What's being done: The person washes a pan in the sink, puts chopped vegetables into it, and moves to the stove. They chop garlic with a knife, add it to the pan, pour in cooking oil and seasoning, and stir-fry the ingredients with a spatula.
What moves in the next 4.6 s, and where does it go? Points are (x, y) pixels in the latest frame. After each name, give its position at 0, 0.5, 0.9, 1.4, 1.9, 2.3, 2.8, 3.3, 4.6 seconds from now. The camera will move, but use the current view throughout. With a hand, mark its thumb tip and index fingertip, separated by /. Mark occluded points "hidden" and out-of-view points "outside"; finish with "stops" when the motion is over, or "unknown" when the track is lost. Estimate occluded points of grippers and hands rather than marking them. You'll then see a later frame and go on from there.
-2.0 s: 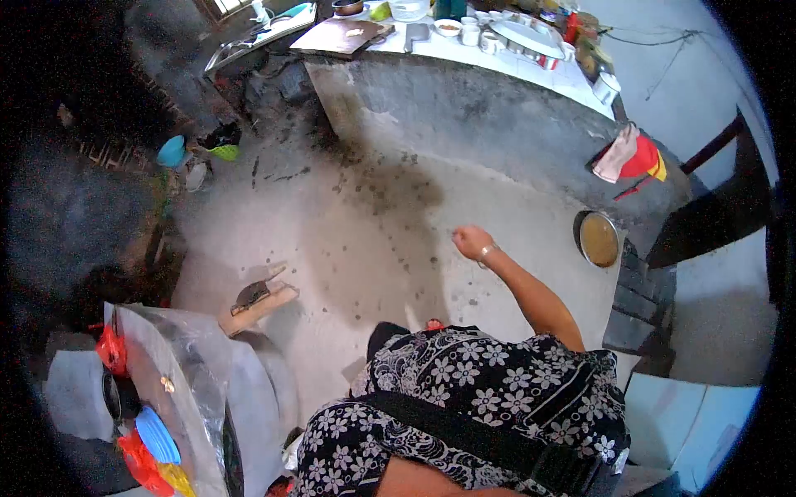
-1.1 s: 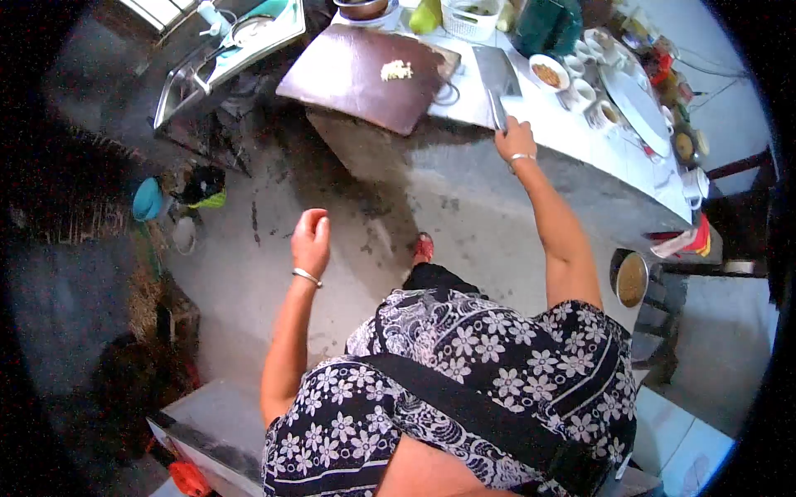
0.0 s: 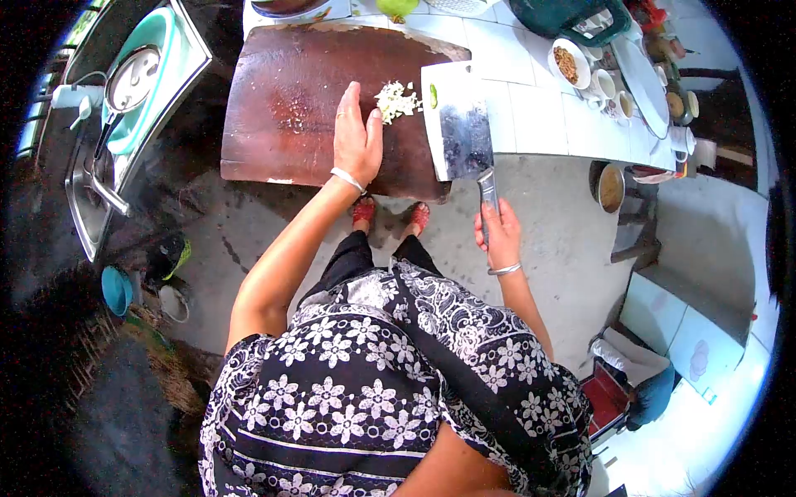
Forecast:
steel cleaver: (459, 127) (474, 103) (454, 100) (461, 110) (460, 115) (454, 114) (449, 118) (453, 121) (458, 126)
chopped garlic: (396, 102) (396, 102) (407, 95) (427, 82) (463, 63) (459, 60) (455, 65) (457, 70) (472, 77)
green pepper piece: (433, 96) (474, 53) (453, 37) (462, 47) (470, 57) (465, 55) (462, 60) (466, 65) (478, 71)
left hand: (376, 113)/(355, 86) (440, 58)/(422, 39) (463, 36)/(444, 23) (475, 39)/(458, 17) (452, 70)/(435, 47) (464, 64)/(450, 43) (456, 71)/(438, 50) (433, 66)/(425, 49) (470, 69)/(470, 65)
right hand: (485, 204)/(481, 208) (526, 128)/(521, 134) (510, 105)/(506, 111) (494, 105)/(487, 108) (514, 124)/(508, 125) (511, 122)/(505, 123) (511, 124)/(506, 128) (511, 130)/(504, 132) (523, 132)/(520, 139)

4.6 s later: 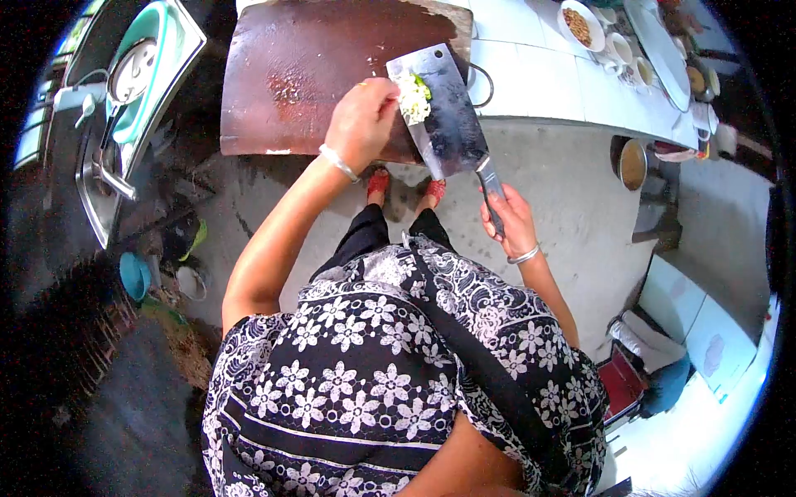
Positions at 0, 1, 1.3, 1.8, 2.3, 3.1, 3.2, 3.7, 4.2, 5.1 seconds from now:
steel cleaver: (440, 117) (499, 123) (553, 112) (649, 94) (681, 82) (690, 93) (691, 94) (672, 25) outside outside
chopped garlic: (413, 98) (469, 96) (535, 83) (647, 70) (680, 66) (690, 76) (691, 77) (670, 14) outside outside
green pepper piece: (423, 87) (514, 66) (558, 62) (645, 60) (687, 37) (660, 12) (667, 8) hidden hidden hidden
left hand: (394, 102)/(395, 93) (476, 61)/(473, 59) (507, 38)/(506, 36) (641, 48)/(641, 50) (686, 39)/(684, 37) (659, 12)/(659, 12) (665, 6)/(664, 6) unknown
right hand: (493, 193)/(489, 199) (563, 199)/(552, 200) (622, 209)/(606, 216) (689, 164)/(679, 165) (704, 122)/(700, 121) (711, 131)/(706, 128) (712, 131)/(707, 128) (693, 49)/(692, 50) (656, 4)/(654, 5) outside

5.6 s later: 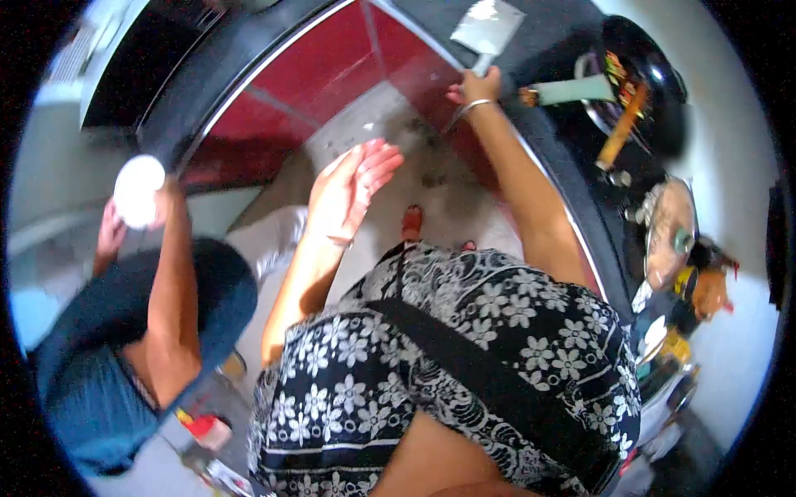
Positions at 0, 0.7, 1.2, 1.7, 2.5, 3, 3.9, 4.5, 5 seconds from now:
steel cleaver: (486, 30) (550, 23) stops
chopped garlic: (481, 11) (508, 2) stops
wooden-handled spatula: (623, 124) (623, 124) (623, 124) (628, 106) (711, 128) (722, 131) (687, 127) stops
left hand: (357, 147)/(381, 144) (487, 23)/(496, 27) (739, 111)/(739, 122) (687, 134)/(673, 111) (661, 145)/(657, 120) (659, 185)/(646, 155) (528, 205)/(506, 196) (460, 217)/(453, 215) (559, 277)/(548, 276)
right hand: (463, 70)/(477, 66) (469, 82)/(471, 78) (744, 150)/(743, 130) (698, 180)/(704, 178) unknown

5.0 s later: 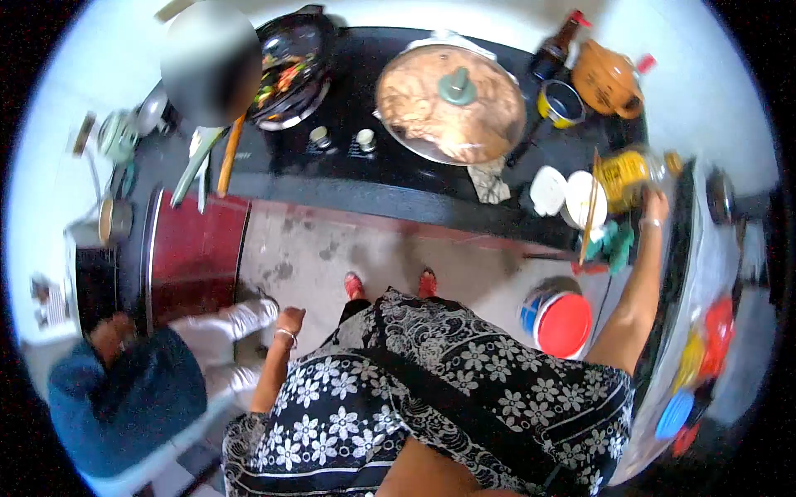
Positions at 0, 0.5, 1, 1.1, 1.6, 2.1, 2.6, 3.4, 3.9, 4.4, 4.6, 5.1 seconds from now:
cooking oil bottle: (632, 176) (659, 183) (545, 122) (494, 138) (445, 184) (466, 157) (513, 116) (530, 112) (533, 111) (539, 108) (540, 109) (543, 101)
gold bottle cap: (673, 163) (699, 156) (571, 29) (496, 42) (378, 130) (357, 54) (224, 204) (233, 256) (237, 255) stops
left hand: (304, 315)/(300, 317) (313, 301)/(308, 301) (333, 143)/(338, 120) (350, 107)/(351, 60) (382, 152)/(367, 130) (357, 67)/(332, 99) (229, 201)/(233, 209) (230, 251)/(235, 262) (235, 252)/(239, 263) stops
right hand: (648, 185)/(646, 184) (675, 190)/(676, 185) (587, 121)/(588, 117) (534, 134)/(533, 131) (468, 175)/(465, 172) (477, 143)/(479, 143) (507, 81)/(510, 87) (514, 71)/(520, 71) (520, 68)/(525, 66) (524, 64)/(531, 61) (525, 63)/(531, 60) (533, 59)/(537, 56)

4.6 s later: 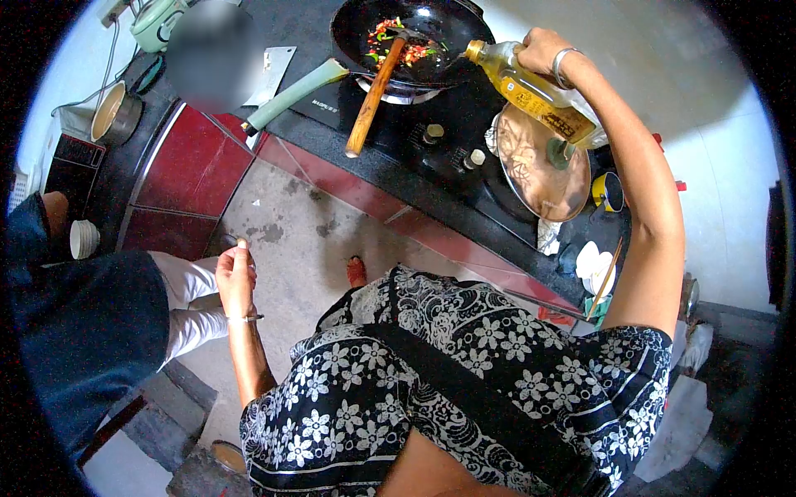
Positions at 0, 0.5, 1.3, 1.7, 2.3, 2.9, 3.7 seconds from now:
cooking oil bottle: (537, 97) (540, 89) (533, 68) (530, 83) (539, 93) (541, 94) (541, 86)
right hand: (519, 52)/(525, 49) (527, 47)/(532, 45) (551, 32)/(559, 39) (527, 47)/(529, 53) (524, 53)/(529, 54) (528, 52)/(531, 50) (533, 44)/(536, 42)

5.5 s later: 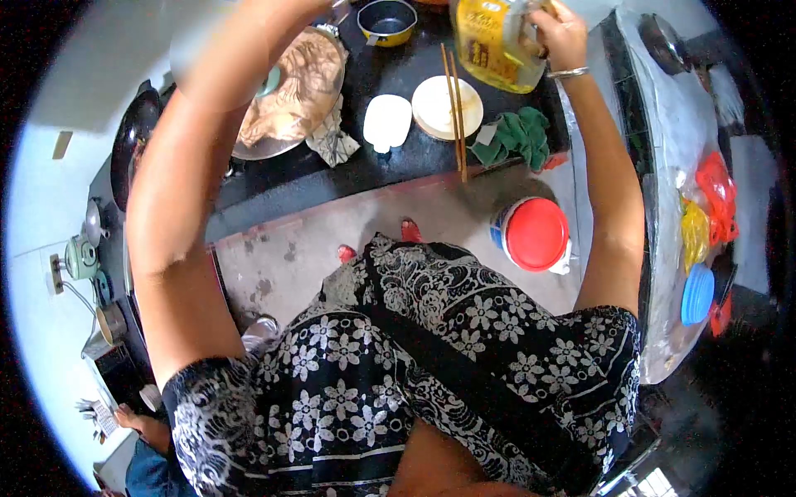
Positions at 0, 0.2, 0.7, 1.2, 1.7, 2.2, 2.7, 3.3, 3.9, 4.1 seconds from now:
cooking oil bottle: (500, 40) (521, 48) (315, 69) (57, 231) stops
gold bottle cap: hidden hidden outside (49, 227) stops
seasoning jar with white lid: (387, 124) (387, 124) (298, 177) (105, 225) (83, 235) stops
left hand: outside (363, 91)/(354, 93) (325, 190)/(333, 199) (137, 237)/(142, 232) (103, 254)/(106, 249) stops
right hand: (536, 17)/(531, 14) (551, 26)/(549, 28) (488, 32)/(491, 33) (160, 115)/(163, 103) (87, 220)/(86, 217) (78, 221)/(78, 219) (85, 232)/(85, 231) (89, 233)/(86, 234) (92, 233)/(90, 233) (97, 236)/(95, 236)

